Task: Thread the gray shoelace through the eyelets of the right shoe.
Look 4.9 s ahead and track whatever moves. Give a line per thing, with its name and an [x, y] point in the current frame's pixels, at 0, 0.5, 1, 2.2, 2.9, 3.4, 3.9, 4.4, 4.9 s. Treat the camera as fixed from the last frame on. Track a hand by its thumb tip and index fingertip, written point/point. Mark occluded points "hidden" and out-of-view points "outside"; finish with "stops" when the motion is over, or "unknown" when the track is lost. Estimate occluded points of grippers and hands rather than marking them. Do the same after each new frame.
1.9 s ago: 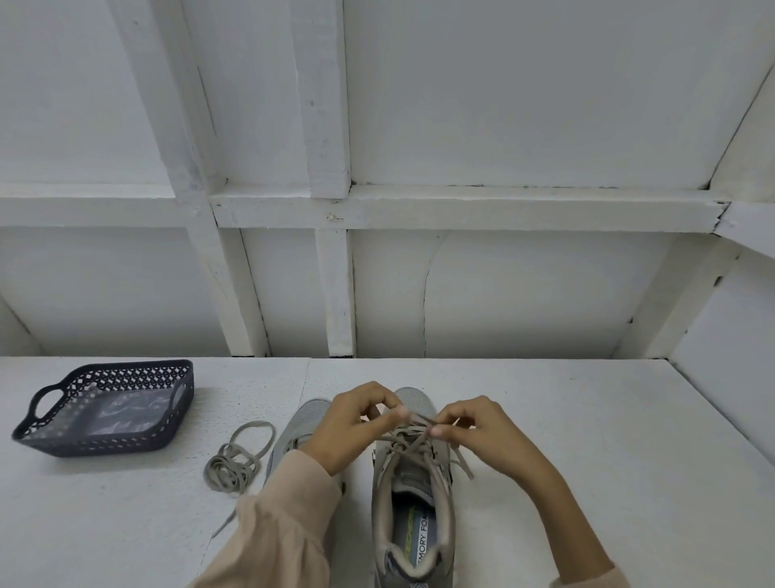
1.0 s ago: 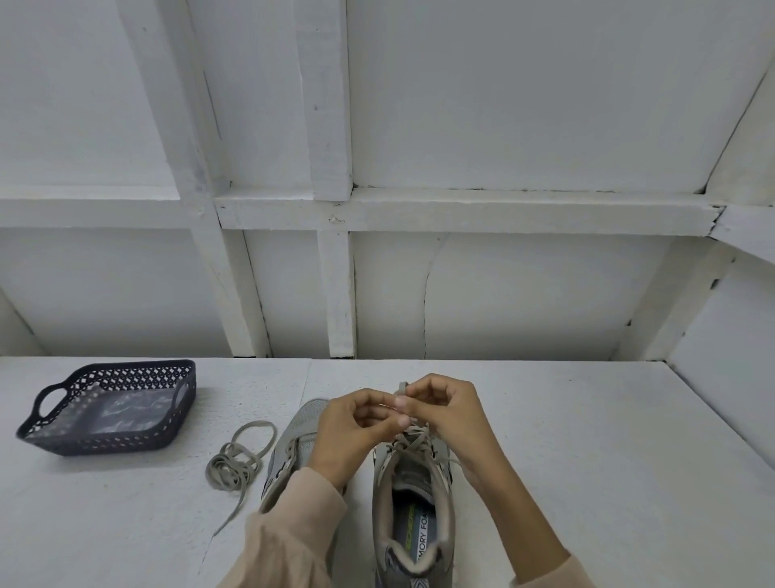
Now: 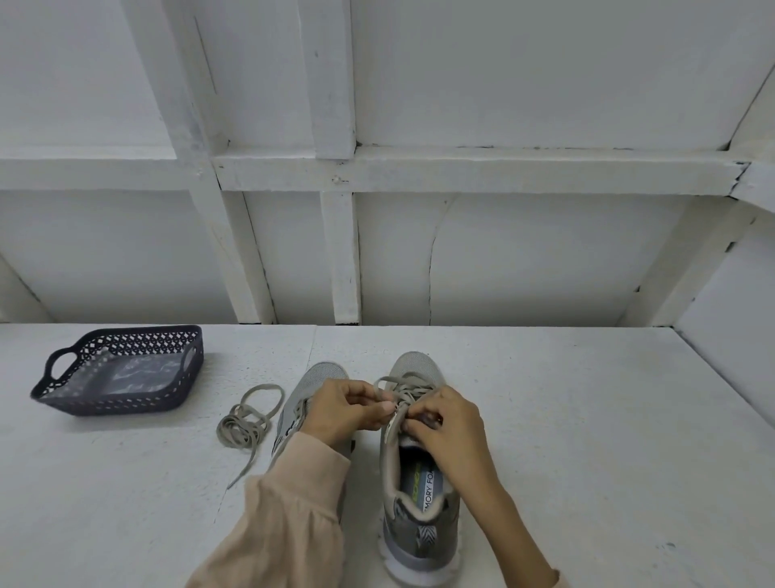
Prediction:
gray shoelace: [407, 394] [410, 394] [412, 393] [427, 402] [423, 402] [419, 399] [420, 400] [414, 327] [419, 391]
left hand: [390, 409]/[390, 403] [394, 415]/[397, 409] [398, 411]/[398, 411] [430, 414]/[425, 406] [415, 404]/[413, 407] [418, 402]/[415, 411] [455, 419]/[449, 404] [451, 423]/[446, 414] [448, 422]/[445, 408]
right hand: [401, 419]/[401, 412] [402, 421]/[402, 412] [400, 417]/[402, 407] [440, 384]/[439, 389] [418, 392]/[414, 391] [419, 394]/[413, 386] [417, 386]/[417, 380] [415, 235]/[416, 235] [417, 370]/[441, 399]

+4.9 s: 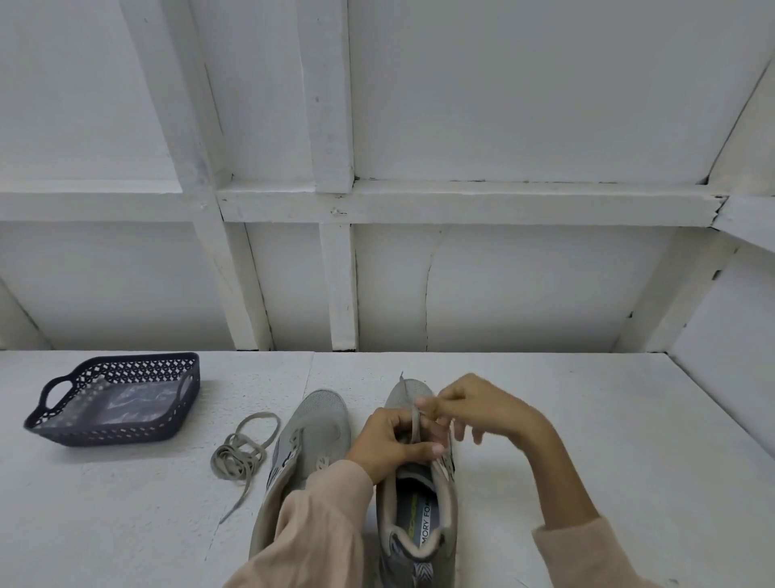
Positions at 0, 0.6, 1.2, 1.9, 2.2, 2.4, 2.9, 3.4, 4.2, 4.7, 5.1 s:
gray shoelace: [415, 421] [406, 409] [411, 393] [417, 391] [415, 393] [417, 391] [417, 422] [417, 434] stops
left hand: [444, 453]/[441, 438] [444, 454]/[440, 434] [445, 453]/[443, 436] [409, 339]/[420, 347] [406, 331]/[413, 319] [411, 308]/[420, 286] [360, 310]/[369, 282] [374, 429]/[391, 416] [375, 453]/[382, 456] [386, 454]/[389, 454] [391, 454]/[396, 448]
right hand: [413, 400]/[437, 428] [398, 383]/[400, 383] [399, 343]/[402, 343] [434, 310]/[427, 306] [437, 301]/[441, 286] [447, 278]/[457, 254] [476, 301]/[467, 302] [453, 453]/[439, 450] [455, 469]/[448, 463] [453, 467]/[445, 467] [445, 458]/[437, 459]

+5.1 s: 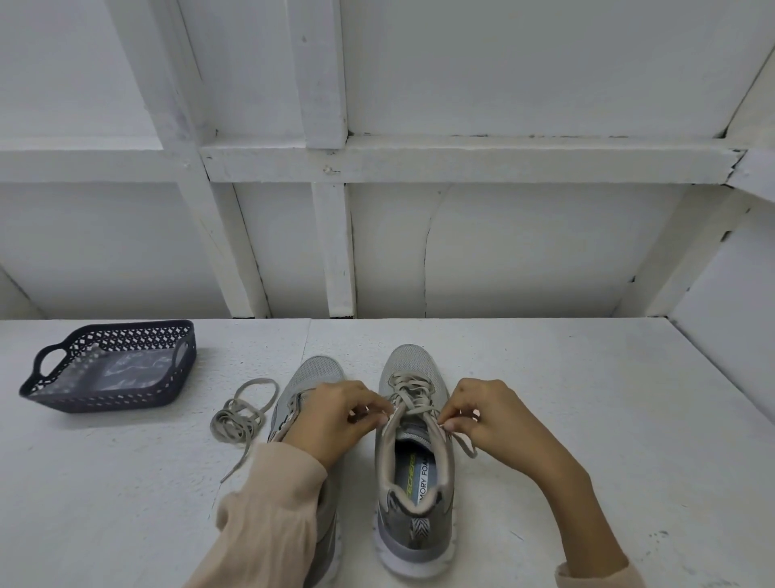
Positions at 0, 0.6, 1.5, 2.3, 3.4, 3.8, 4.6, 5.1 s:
gray shoelace: [413, 399] [413, 400] [410, 426] [406, 388] [413, 350] [409, 336] [435, 358] [417, 410]
left hand: [389, 416]/[394, 411] [403, 428]/[398, 418] [407, 424]/[412, 415] [412, 411]/[398, 376] [447, 430]/[441, 423] [446, 427]/[441, 404] [423, 423]/[428, 368] [403, 384]/[396, 385]
right hand: [443, 420]/[434, 421] [445, 419]/[426, 399] [418, 435]/[416, 433] [409, 409]/[407, 401] [416, 297]/[421, 297] [411, 257]/[412, 256] [485, 247]/[481, 249] [424, 393]/[427, 397]

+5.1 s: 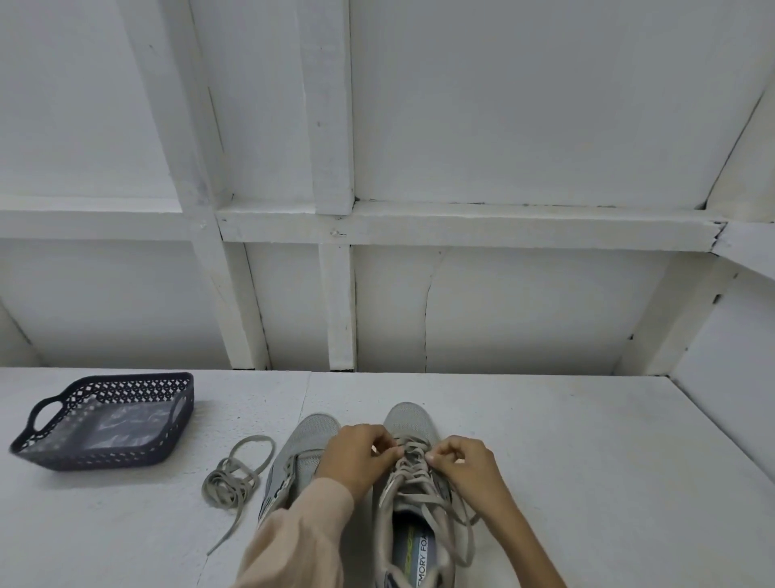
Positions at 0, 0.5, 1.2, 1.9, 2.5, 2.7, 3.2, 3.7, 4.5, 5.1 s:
gray shoelace: [418, 475] [418, 476] [416, 481] [418, 483] [418, 485] [415, 486] [416, 485] [418, 491] [420, 487] [424, 499]
left hand: [403, 447]/[395, 448] [396, 443]/[390, 446] [404, 454]/[397, 458] [399, 451]/[391, 458] [406, 446]/[392, 452] [396, 443]/[391, 445] [394, 445]/[391, 454] [411, 462]/[401, 467] [394, 453]/[391, 463] [414, 472]/[409, 473]
right hand: [424, 457]/[427, 462] [437, 457]/[434, 455] [424, 465]/[420, 466] [424, 464]/[423, 467] [417, 460]/[414, 462] [425, 457]/[418, 468] [432, 470]/[426, 468] [426, 469]/[420, 477] [432, 468]/[430, 463] [422, 477]/[420, 485]

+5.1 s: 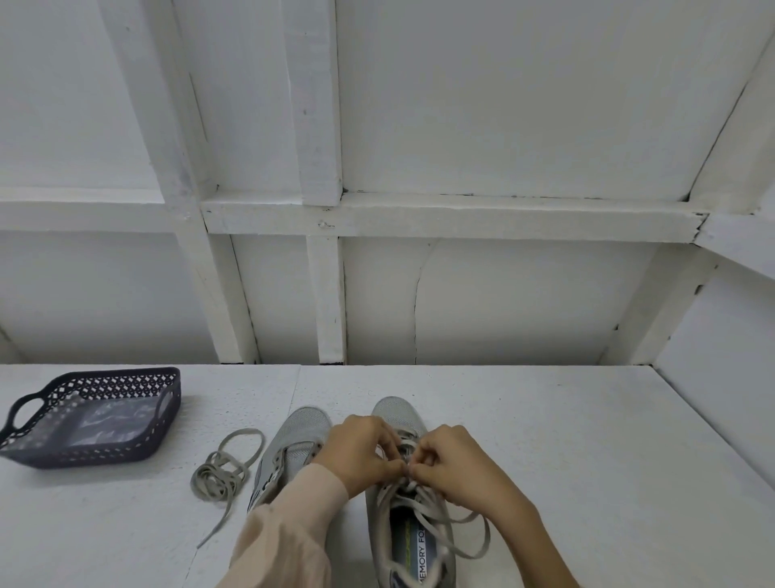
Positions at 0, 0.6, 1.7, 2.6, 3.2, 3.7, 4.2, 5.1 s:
gray shoelace: [413, 489] [412, 478] [411, 482] [411, 481] [414, 485] [410, 477] [408, 482] [421, 470]
left hand: [403, 462]/[399, 463] [396, 460]/[384, 469] [401, 469]/[395, 473] [397, 470]/[386, 472] [404, 517]/[415, 481] [412, 524]/[423, 504] [423, 574]/[439, 567] [419, 442]/[432, 418]
right hand: [412, 466]/[410, 474] [423, 466]/[425, 469] [409, 483]/[407, 472] [430, 475]/[429, 482] [434, 524]/[449, 526] [411, 524]/[434, 523] [423, 541]/[435, 545] [426, 407]/[419, 414]

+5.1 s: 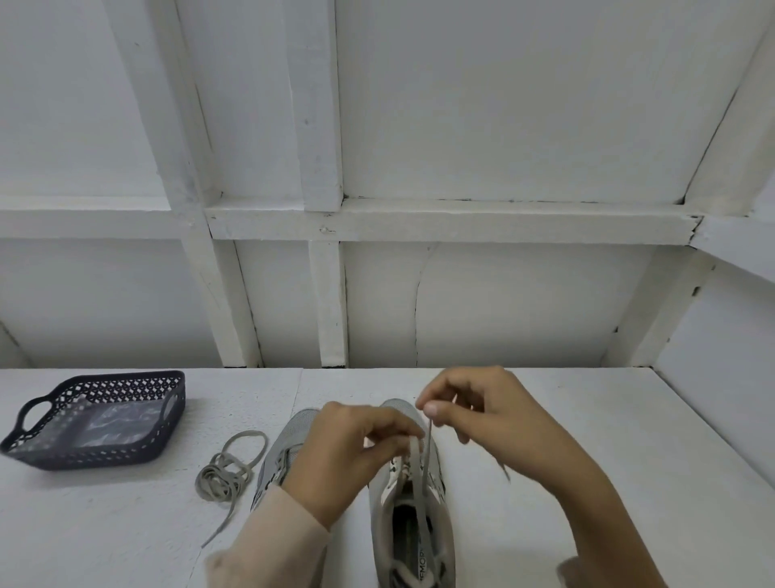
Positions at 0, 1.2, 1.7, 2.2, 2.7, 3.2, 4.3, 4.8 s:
gray shoelace: [419, 467] [411, 444] [411, 441] [415, 440] [414, 439] [405, 472] [407, 484] [408, 473]
left hand: [418, 440]/[430, 416] [423, 406]/[421, 399] [420, 406]/[425, 399] [424, 405]/[424, 391] [384, 408]/[400, 399] [273, 437]/[273, 445] [363, 489]/[353, 493] [385, 430]/[400, 439]
right hand: [424, 405]/[417, 411] [410, 435]/[412, 412] [409, 411]/[415, 414] [419, 406]/[422, 405] [438, 411]/[433, 404] [519, 473]/[523, 488] [460, 500]/[465, 507] [419, 436]/[413, 447]

